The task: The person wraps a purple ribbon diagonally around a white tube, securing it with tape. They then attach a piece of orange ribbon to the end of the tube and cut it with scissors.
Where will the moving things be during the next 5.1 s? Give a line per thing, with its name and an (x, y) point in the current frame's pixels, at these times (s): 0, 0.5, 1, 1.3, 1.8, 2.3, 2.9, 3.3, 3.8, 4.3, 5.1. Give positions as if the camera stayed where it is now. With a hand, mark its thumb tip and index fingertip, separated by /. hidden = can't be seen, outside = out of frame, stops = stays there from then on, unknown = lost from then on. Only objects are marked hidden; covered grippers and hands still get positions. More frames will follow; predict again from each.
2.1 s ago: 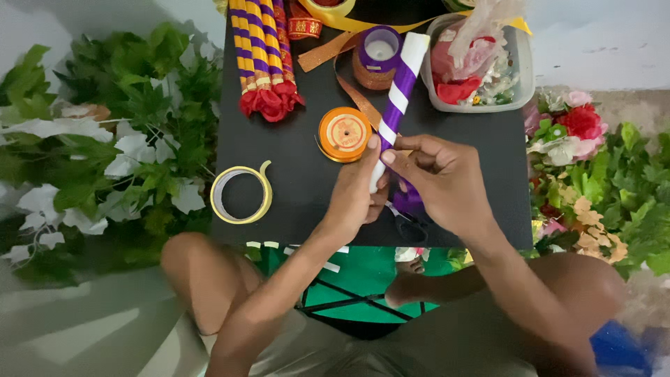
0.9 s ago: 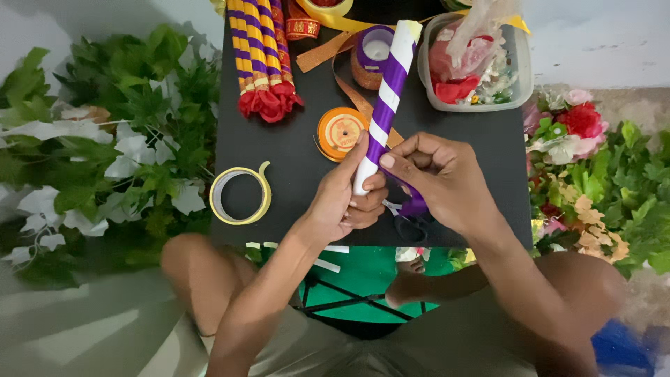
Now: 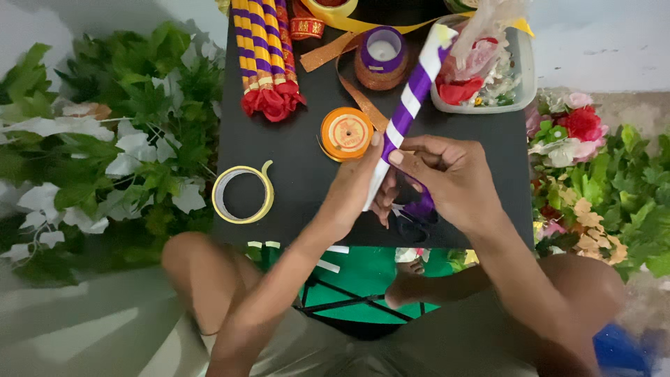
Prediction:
white tube: (404, 115) (400, 105) (389, 102) (390, 106) (399, 114) (399, 104) (395, 102) (397, 108) (371, 135) (373, 135) (359, 131)
purple ribbon: (402, 119) (395, 116) (386, 114) (387, 117) (396, 121) (395, 116) (392, 114) (395, 118) (370, 131) (372, 131) (359, 131)
left hand: (378, 133)/(393, 183) (372, 139)/(381, 187) (360, 132)/(373, 183) (360, 134)/(368, 189) (370, 134)/(396, 190) (378, 146)/(386, 193) (366, 140)/(377, 193) (373, 144)/(397, 191) (386, 175)/(378, 175) (387, 171)/(387, 171) (376, 162)/(382, 166)
right hand: (395, 156)/(389, 149) (389, 158)/(389, 153) (391, 156)/(388, 161) (389, 158)/(389, 164) (394, 160)/(384, 156) (394, 151)/(387, 149) (393, 156)/(394, 163) (397, 157)/(385, 159) (386, 180)/(377, 182) (389, 186)/(395, 185) (397, 169)/(400, 176)

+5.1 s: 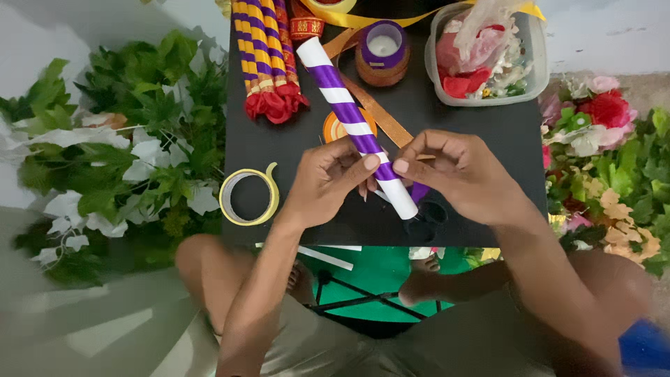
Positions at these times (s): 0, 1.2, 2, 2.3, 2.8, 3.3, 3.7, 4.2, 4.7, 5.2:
white tube: (358, 130) (350, 165) (342, 170) (343, 169) (343, 164) (343, 171) (343, 167) (340, 171) (340, 174) (347, 155)
purple ribbon: (358, 130) (347, 163) (338, 167) (339, 167) (339, 161) (339, 169) (341, 166) (338, 170) (339, 174) (345, 154)
left hand: (376, 161)/(382, 165) (382, 190)/(384, 171) (381, 206)/(382, 180) (380, 196)/(382, 173) (377, 177)/(377, 171) (374, 190)/(376, 177) (379, 180)/(379, 166) (375, 186)/(373, 175) (374, 195)/(373, 178) (377, 163)/(375, 155)
right hand: (398, 167)/(402, 175) (393, 182)/(397, 184) (381, 203)/(392, 205) (386, 196)/(397, 197) (386, 190)/(397, 192) (386, 191)/(397, 196) (390, 187)/(399, 186) (389, 192)/(396, 189) (391, 188)/(397, 194) (396, 178)/(402, 179)

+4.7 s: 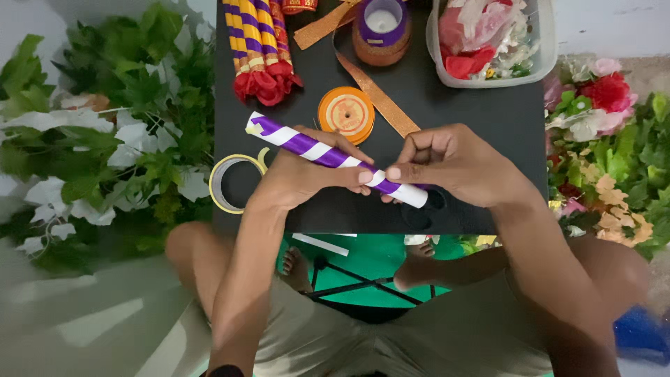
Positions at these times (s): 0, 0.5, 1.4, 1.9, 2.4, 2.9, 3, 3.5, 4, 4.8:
white tube: (336, 159) (344, 139) (333, 145) (331, 144) (331, 142) (329, 130) (329, 130) (329, 135) (331, 135) (325, 145)
purple ribbon: (335, 159) (342, 138) (333, 145) (331, 144) (331, 142) (329, 130) (329, 130) (331, 137) (333, 136) (329, 147)
left hand: (371, 181)/(371, 163) (375, 147)/(373, 138) (366, 162)/(366, 148) (365, 162)/(365, 150) (364, 158)/(363, 144) (365, 146)/(362, 145) (364, 147)/(362, 144) (364, 157)/(366, 147) (369, 149)/(371, 143) (366, 169)/(368, 155)
right hand: (389, 173)/(395, 179) (395, 163)/(401, 164) (391, 164)/(397, 170) (394, 166)/(399, 172) (390, 167)/(395, 169) (386, 159)/(395, 160) (391, 158)/(399, 161) (392, 163)/(399, 170) (394, 165)/(399, 166) (387, 172)/(394, 178)

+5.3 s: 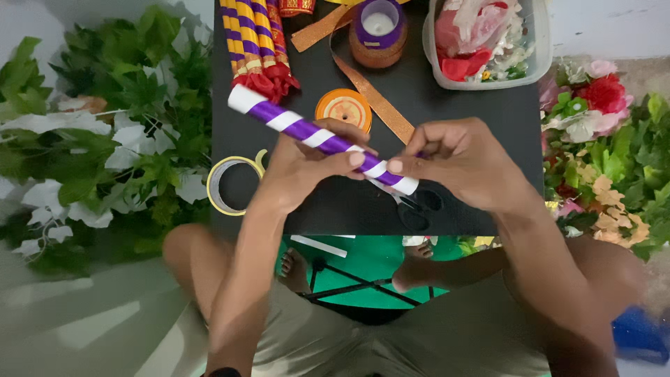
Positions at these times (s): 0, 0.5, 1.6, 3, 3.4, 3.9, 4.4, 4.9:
white tube: (323, 141) (323, 137) (321, 145) (298, 155) (297, 159) (292, 149) (222, 126) (152, 147)
purple ribbon: (327, 143) (326, 140) (324, 146) (296, 155) (295, 159) (292, 149) (219, 126) (149, 147)
left hand: (363, 157)/(365, 138) (373, 159)/(370, 147) (386, 177)/(382, 153) (377, 181)/(370, 156) (376, 188)/(371, 163) (377, 182)/(373, 155) (313, 147)/(305, 126) (244, 155)/(239, 136)
right hand: (391, 168)/(397, 168) (390, 163)/(397, 163) (397, 161)/(403, 163) (395, 162)/(395, 158) (392, 174)/(385, 172) (381, 172)/(381, 168) (354, 199)/(350, 198) (284, 241)/(286, 239)

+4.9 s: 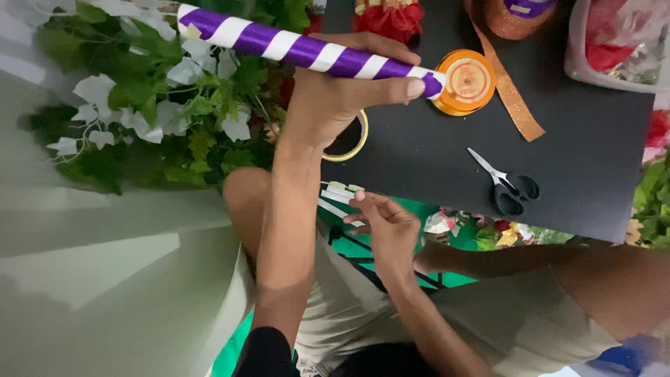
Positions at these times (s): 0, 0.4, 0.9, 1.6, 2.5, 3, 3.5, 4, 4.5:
white tube: (311, 53) (321, 55) (373, 64) (395, 68) (396, 70) (398, 75) (402, 78) stops
purple ribbon: (309, 52) (319, 54) (373, 64) (395, 68) (396, 70) (398, 75) (402, 78) stops
small piece of masking tape: (355, 188) (355, 200) (516, 111) (522, 104) (515, 111) (516, 112) (525, 102) (509, 109) (508, 111)
left hand: (418, 87)/(414, 65) (427, 95)/(421, 74) (469, 113)/(465, 87) (479, 121)/(476, 96) (478, 128)/(475, 105) (481, 130)/(480, 106) (483, 123)/(479, 102) (481, 120)/(478, 99) (484, 126)/(482, 105)
right hand: (363, 197)/(356, 197) (360, 202)/(357, 207) (511, 128)/(516, 125) (503, 121)/(513, 121) (501, 126)/(510, 126) (500, 130)/(508, 126) (509, 121)/(528, 100) (527, 112)/(494, 101) (510, 127)/(490, 117)

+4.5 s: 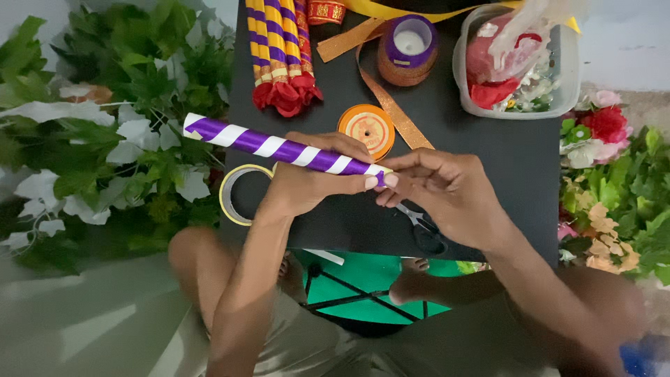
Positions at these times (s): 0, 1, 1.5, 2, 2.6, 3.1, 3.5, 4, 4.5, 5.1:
white tube: (287, 151) (297, 149) (313, 166) (321, 174) (333, 188) (357, 202) (367, 198) stops
purple ribbon: (287, 151) (297, 149) (313, 166) (321, 174) (333, 188) (357, 202) (367, 198) (376, 194) stops
yellow-orange ribbon strip: (426, 18) (426, 18) (376, 10) outside (408, 290) (402, 210) (401, 209) (420, 219) stops
small piece of masking tape: (384, 171) (357, 214) (318, 251) (303, 255) hidden hidden hidden hidden hidden hidden
left hand: (374, 182)/(368, 163) (235, 94)/(285, 111) (292, 96)/(323, 140) (315, 104)/(349, 144) (349, 128)/(372, 156) (365, 131)/(371, 191) (401, 164)/(398, 185) (426, 188)/(419, 162) (411, 180)/(419, 161) (415, 188)/(413, 169)
right hand: (391, 184)/(377, 173) (365, 191)/(363, 202) (382, 10)/(405, 0) outside (436, 277)/(432, 267) (419, 202)/(415, 190) (421, 176)/(412, 175) (427, 163)/(427, 178) (416, 164)/(417, 173) (428, 169)/(429, 152)

